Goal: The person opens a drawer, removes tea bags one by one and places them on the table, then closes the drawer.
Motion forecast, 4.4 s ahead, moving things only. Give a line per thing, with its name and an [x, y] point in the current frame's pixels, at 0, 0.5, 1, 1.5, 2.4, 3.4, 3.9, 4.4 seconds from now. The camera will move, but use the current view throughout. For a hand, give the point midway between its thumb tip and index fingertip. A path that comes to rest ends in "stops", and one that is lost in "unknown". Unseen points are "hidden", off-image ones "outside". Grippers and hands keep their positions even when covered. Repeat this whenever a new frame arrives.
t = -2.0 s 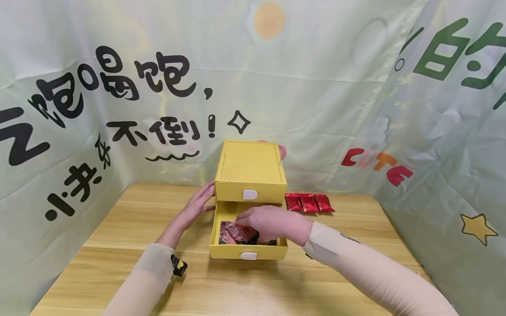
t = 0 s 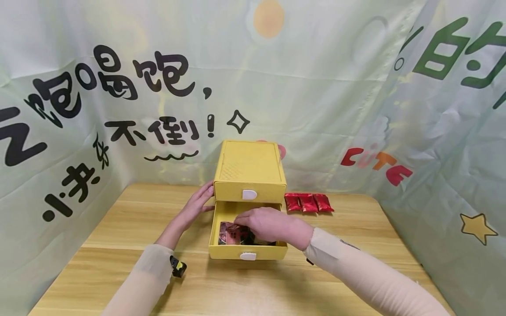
pink and black tea bag: [240, 227] [240, 223] [242, 219] [247, 218] [271, 218] [304, 213] [317, 213] [327, 215]
right hand: [247, 227] [249, 221] [252, 219] [261, 220] [282, 217] [312, 211] [327, 214] [339, 218]

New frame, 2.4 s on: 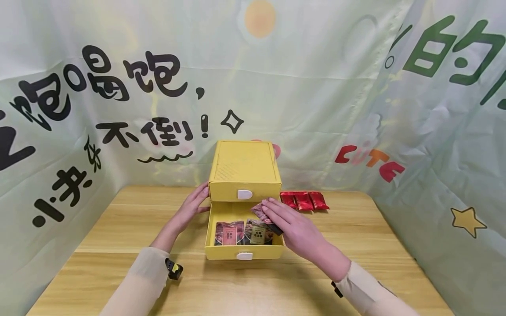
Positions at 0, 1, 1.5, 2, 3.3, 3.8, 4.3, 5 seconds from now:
pink and black tea bag: [266, 217] [299, 211] [313, 211] [323, 213] [329, 219] [328, 221] stops
right hand: [277, 216] [307, 210] [322, 211] [334, 216] [340, 223] [337, 224] [336, 225] [327, 228]

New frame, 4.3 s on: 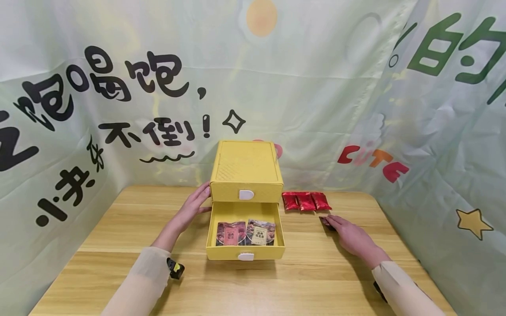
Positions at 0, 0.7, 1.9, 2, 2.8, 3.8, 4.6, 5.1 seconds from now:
right hand: [338, 226] [329, 229] [324, 219] [322, 219] [294, 220] [266, 232] [263, 239] [260, 236]

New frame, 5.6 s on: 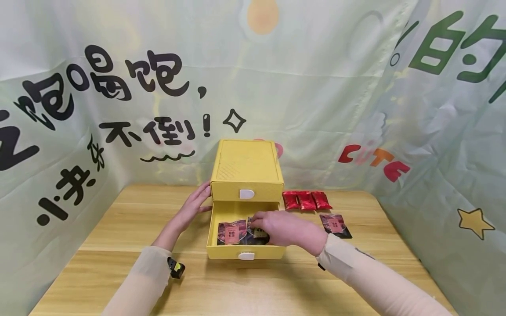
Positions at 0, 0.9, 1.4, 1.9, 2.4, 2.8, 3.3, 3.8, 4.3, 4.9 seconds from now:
cream and black tea bag: [259, 232] [258, 226] [257, 224] [258, 221] [262, 217] [271, 216] [284, 220] [298, 220] [309, 220] [312, 221]
right hand: [260, 235] [261, 229] [261, 226] [262, 223] [268, 218] [276, 217] [290, 220] [305, 219] [316, 220] [319, 223]

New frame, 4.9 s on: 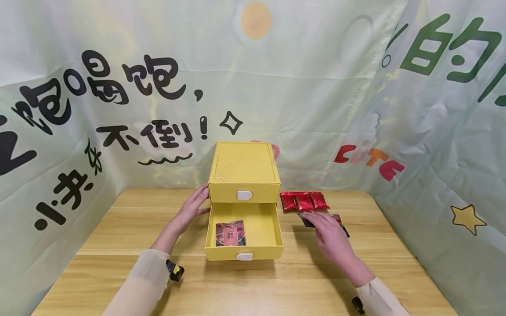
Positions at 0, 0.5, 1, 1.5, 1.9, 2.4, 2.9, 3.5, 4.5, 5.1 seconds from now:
right hand: [316, 222] [317, 227] [317, 230] [315, 232] [312, 230] [312, 230] [311, 221] [296, 214] [255, 229] [241, 236]

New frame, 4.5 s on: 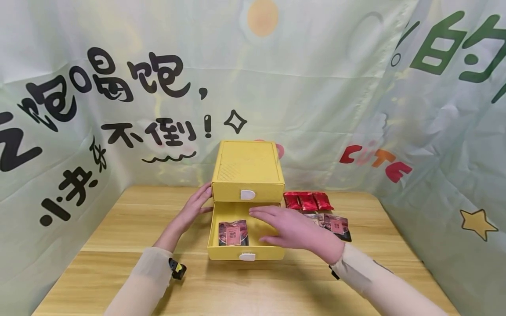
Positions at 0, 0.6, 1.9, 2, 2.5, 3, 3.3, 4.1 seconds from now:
pink and black tea bag: [233, 233] [233, 233] [234, 232] [234, 232] [233, 230] [235, 227] [238, 227] [248, 225]
right hand: [258, 229] [244, 236] [236, 238] [236, 238] [237, 234] [241, 228] [245, 226] [254, 225]

